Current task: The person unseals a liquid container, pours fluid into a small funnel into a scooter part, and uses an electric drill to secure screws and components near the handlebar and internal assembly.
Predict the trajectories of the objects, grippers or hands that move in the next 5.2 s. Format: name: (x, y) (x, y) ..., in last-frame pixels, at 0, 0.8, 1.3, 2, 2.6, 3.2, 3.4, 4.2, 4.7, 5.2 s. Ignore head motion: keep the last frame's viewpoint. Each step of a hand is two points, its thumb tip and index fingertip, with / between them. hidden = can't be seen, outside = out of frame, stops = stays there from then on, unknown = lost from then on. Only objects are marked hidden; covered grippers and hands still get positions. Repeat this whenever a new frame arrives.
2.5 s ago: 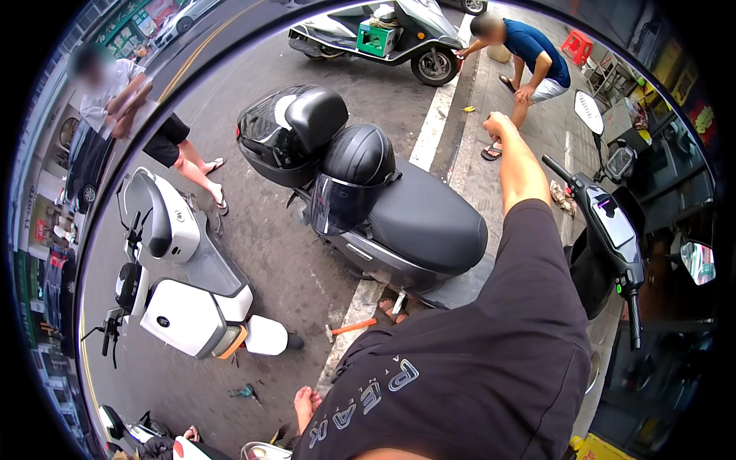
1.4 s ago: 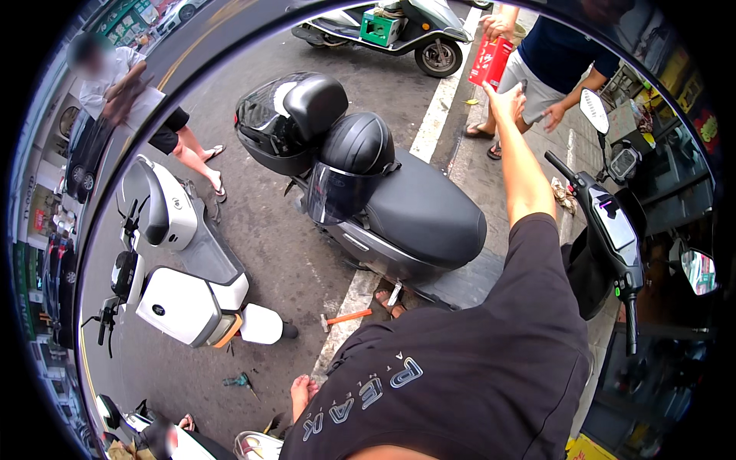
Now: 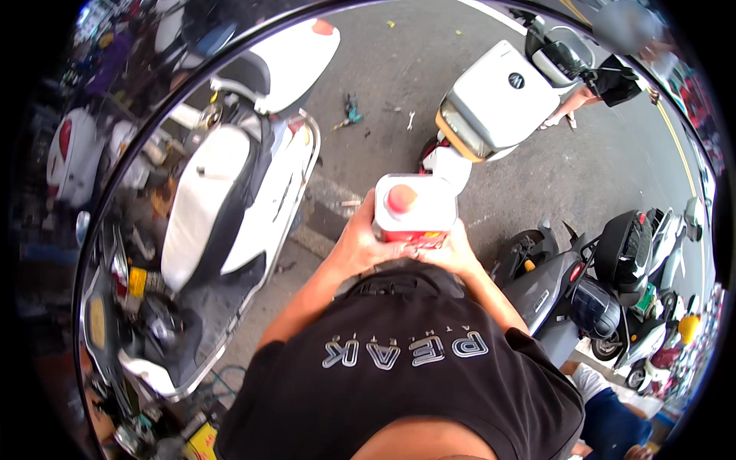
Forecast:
red metal can with silver top: (415, 212) (449, 1) (436, 10) outside (380, 60) (376, 83) stops
small red cap: (400, 198) outside outside outside (386, 58) (379, 77) (375, 78) (375, 78) (375, 78) hidden
teal cordless drill: (351, 110) (351, 110) (351, 110) (351, 110) (351, 110) (351, 110) (351, 110) (350, 78) (343, 24) outside
left hand: (412, 250)/(397, 193) (428, 35)/(425, 20) outside outside/(427, 4) (379, 13)/(379, 12) (389, 16)/(386, 15) (387, 17)/(386, 17) (389, 31)/(388, 34) (482, 4)/(485, 41) (497, 37)/(496, 41)
right hand: (411, 256)/(423, 205) (434, 41)/(448, 30) (427, 37)/(450, 32) (413, 16)/(433, 27) (370, 64)/(369, 79) (362, 84)/(367, 96) (352, 96)/(356, 105) (351, 76)/(352, 89) (343, 23)/(349, 33) outside/(353, 3)

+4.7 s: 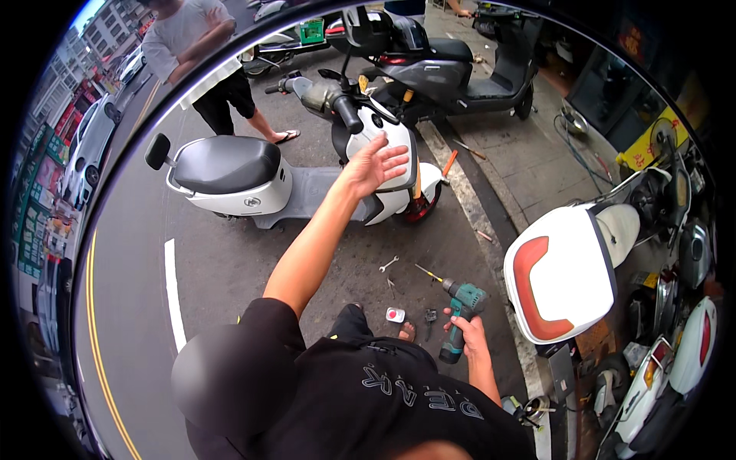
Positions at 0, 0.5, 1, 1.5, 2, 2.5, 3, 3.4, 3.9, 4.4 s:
teal cordless drill: (463, 308) (463, 313) (408, 284) (366, 171) (307, 128) (298, 104) (271, 81) (301, 83) (303, 66) (302, 59)
left hand: (380, 132)/(389, 140) (405, 111)/(409, 112) (316, 184)/(337, 183) (316, 195)/(336, 198) (285, 127)/(298, 117) (322, 118)/(334, 117) (293, 124)/(303, 124) (301, 128)/(311, 123) (317, 144)/(332, 131) (317, 143)/(333, 133)
right hand: (455, 319)/(453, 306) (445, 321)/(460, 302) (384, 305)/(419, 273) (346, 199)/(367, 181) (315, 177)/(336, 155) (299, 151)/(343, 119) (286, 107)/(314, 90) (307, 125)/(352, 85) (314, 101)/(352, 77) (312, 87)/(337, 78)

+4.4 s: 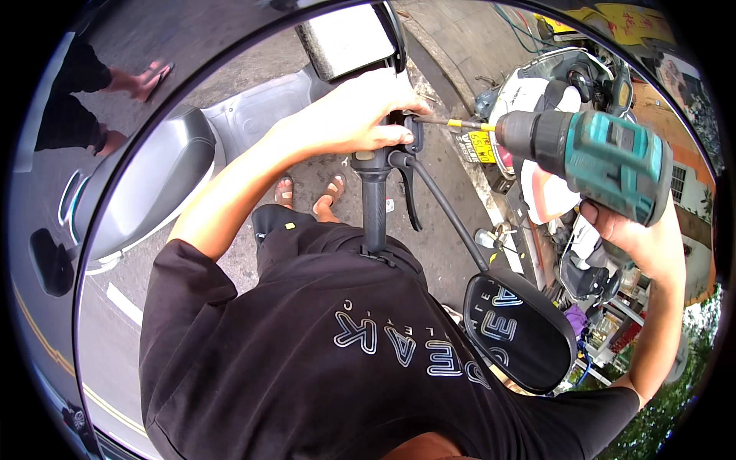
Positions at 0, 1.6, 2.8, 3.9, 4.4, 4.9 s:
teal cordless drill: (603, 161) (608, 173) (550, 259) (459, 209) (317, 200) (262, 128)
small black reservoir cover: (414, 133) (414, 133) (427, 144) (251, 108) (104, 237) (81, 243)
left hand: (405, 137)/(418, 110) (408, 128)/(417, 114) (387, 132)/(423, 133) (248, 99)/(248, 91) (101, 223)/(102, 224) (83, 242)/(78, 241)
right hand: (593, 218)/(592, 172) (595, 229)/(599, 175) (520, 282)/(538, 244) (442, 217)/(442, 210) (325, 187)/(309, 187) (271, 119)/(264, 122)

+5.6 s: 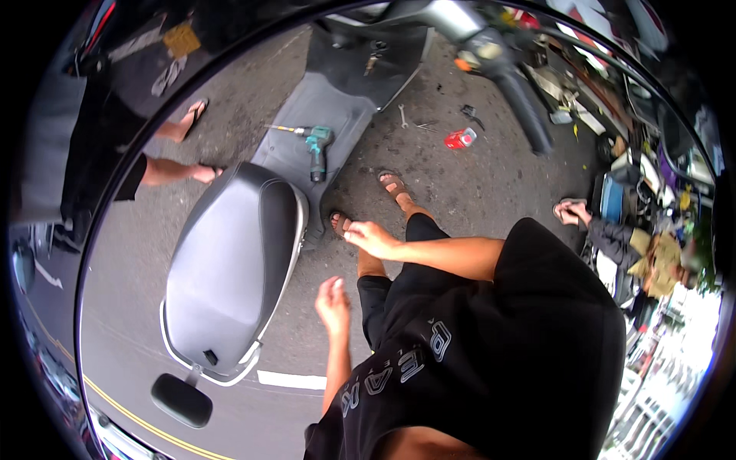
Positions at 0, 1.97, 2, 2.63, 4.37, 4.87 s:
red metal can with silver top: (460, 139) (467, 175) (472, 177) (559, 220) (619, 185) (635, 173)
small red cap: hidden (458, 185) (461, 187) (547, 217) (606, 193) (624, 176)
left hand: (339, 280)/(341, 278) (499, 102)/(474, 83) (494, 95)/(472, 77) unknown
right hand: (345, 235)/(346, 234) (471, 186)/(469, 166) (472, 192)/(470, 168) (551, 236)/(560, 210) (611, 193)/(616, 193) (627, 177)/(631, 180)

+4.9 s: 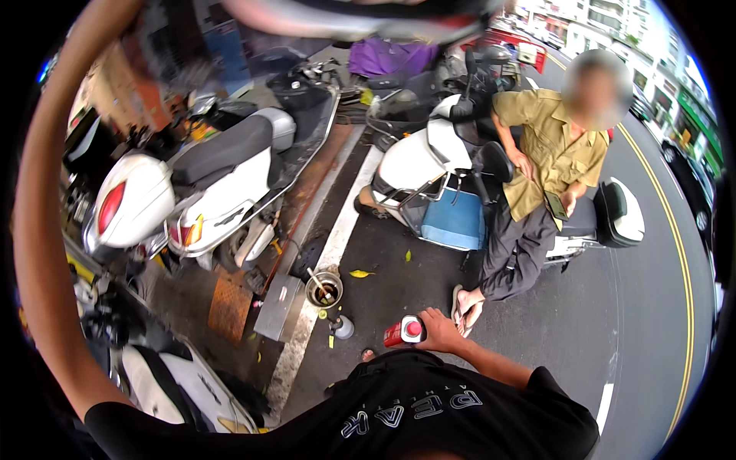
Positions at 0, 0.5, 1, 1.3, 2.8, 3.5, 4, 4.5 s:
red metal can with silver top: (405, 331) (413, 287) (387, 240) (377, 235) (355, 221) (366, 340) outside outside
small red cap: (413, 329) (424, 283) (397, 235) (388, 229) (362, 211) (351, 334) outside outside
pink helmet with dark visor: (345, 16) (241, 107) (178, 105) (173, 125) (179, 152) (179, 152) hidden hidden
left hand: outside (193, 102)/(200, 92) (145, 104)/(149, 94) (168, 129)/(165, 122) (349, 236)/(332, 221) (375, 330)/(336, 344) outside outside
right hand: (415, 345)/(419, 318) (421, 297)/(427, 276) (398, 246)/(400, 226) (387, 240)/(391, 221) (370, 225)/(357, 205) (372, 329)/(329, 328) outside outside

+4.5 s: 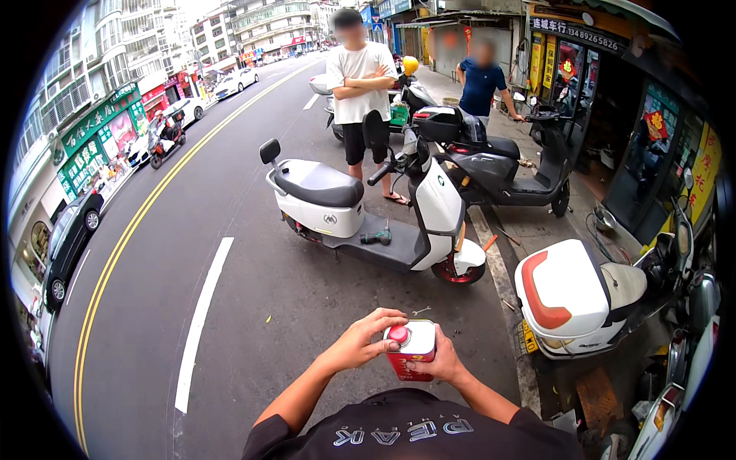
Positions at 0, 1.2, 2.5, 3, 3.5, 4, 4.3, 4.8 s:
red metal can with silver top: (412, 350) (417, 199) (423, 180) (421, 177) (422, 187) (422, 178) stops
small red cap: (398, 335) (409, 186) (414, 172) (412, 168) (410, 171) (379, 176) (355, 184) (364, 173)
left hand: (400, 347)/(405, 322) (410, 188)/(414, 184) (419, 175)/(414, 167) (420, 172)/(412, 162) (417, 174)/(408, 169) (383, 174)/(377, 178) (357, 180)/(355, 185) (366, 170)/(364, 175)
right hand: (406, 365)/(419, 328) (411, 212)/(426, 199) (422, 194)/(430, 178) (421, 194)/(429, 177) (419, 196)/(427, 180) (420, 185)/(430, 172) (423, 180)/(433, 166) (425, 181)/(434, 165)

